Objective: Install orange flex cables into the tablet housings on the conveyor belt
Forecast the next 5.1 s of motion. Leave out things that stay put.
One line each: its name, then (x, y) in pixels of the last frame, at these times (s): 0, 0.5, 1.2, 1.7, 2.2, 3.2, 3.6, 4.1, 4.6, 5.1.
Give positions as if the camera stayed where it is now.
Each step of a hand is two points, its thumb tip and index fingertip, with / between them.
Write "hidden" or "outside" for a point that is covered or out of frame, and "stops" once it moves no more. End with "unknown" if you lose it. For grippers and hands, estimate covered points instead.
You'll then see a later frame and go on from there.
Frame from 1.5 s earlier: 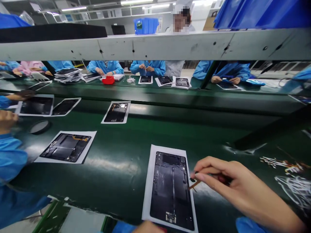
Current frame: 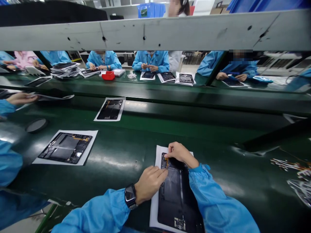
left hand: (163, 176)/(167, 172) (166, 177)/(169, 174) (167, 179)/(170, 178) (167, 181)/(169, 179) (167, 182)/(169, 179) (167, 185)/(169, 174) (166, 193)/(167, 182) (163, 186)/(169, 169) (163, 187)/(167, 171) (163, 188)/(166, 171)
right hand: (166, 156)/(170, 154) (167, 158)/(167, 154) (166, 157)/(169, 152) (166, 157)/(170, 152) (166, 157)/(170, 151) (179, 159)/(172, 159) (207, 189)/(206, 199) unknown

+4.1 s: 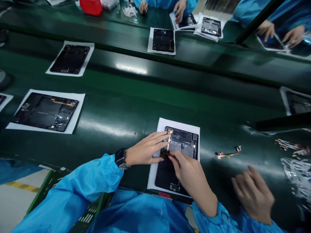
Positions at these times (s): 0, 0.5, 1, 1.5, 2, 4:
black tablet housing on white sheet: (177, 160) (177, 160) (177, 160) (177, 160) (177, 160) (159, 75)
left hand: (163, 159)/(172, 144) (162, 160)/(169, 146) (162, 160)/(168, 145) (162, 160)/(169, 144) (161, 160)/(168, 144) (156, 55)/(152, 51)

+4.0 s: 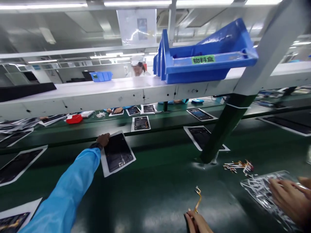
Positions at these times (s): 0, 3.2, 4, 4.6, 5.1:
black tablet housing on white sheet: (117, 152) (74, 163) stops
orange flex cable: (198, 201) hidden (144, 210) (139, 205) (142, 212)
left hand: (115, 139)/(112, 137) (131, 205)/(133, 198) outside/(136, 224) (127, 230)/(130, 228) outside/(134, 229)

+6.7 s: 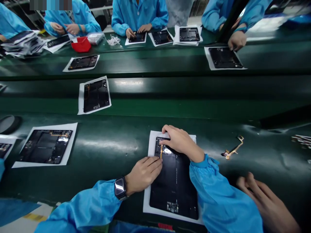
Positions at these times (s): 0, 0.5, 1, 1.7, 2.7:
left hand: (159, 170)/(162, 166) (160, 171)/(162, 167) (160, 175)/(162, 164) (153, 173)/(158, 159) (155, 178)/(159, 158)
right hand: (161, 142)/(164, 134) (161, 142)/(164, 134) (175, 136)/(169, 136) (167, 170)/(164, 171) (158, 173)/(156, 170)

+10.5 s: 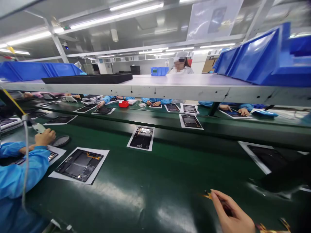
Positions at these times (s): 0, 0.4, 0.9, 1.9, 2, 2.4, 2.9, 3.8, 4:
black tablet housing on white sheet: hidden hidden (167, 125) outside stops
orange flex cable: (206, 195) (208, 201) (224, 201) (234, 232) outside (179, 203) (177, 194) stops
right hand: (211, 195)/(211, 192) (216, 200)/(214, 196) (232, 199)/(233, 198) outside/(239, 226) (226, 232)/(221, 228) (181, 187)/(181, 189) (176, 185)/(176, 183) (177, 185)/(180, 179) (177, 185)/(180, 179)

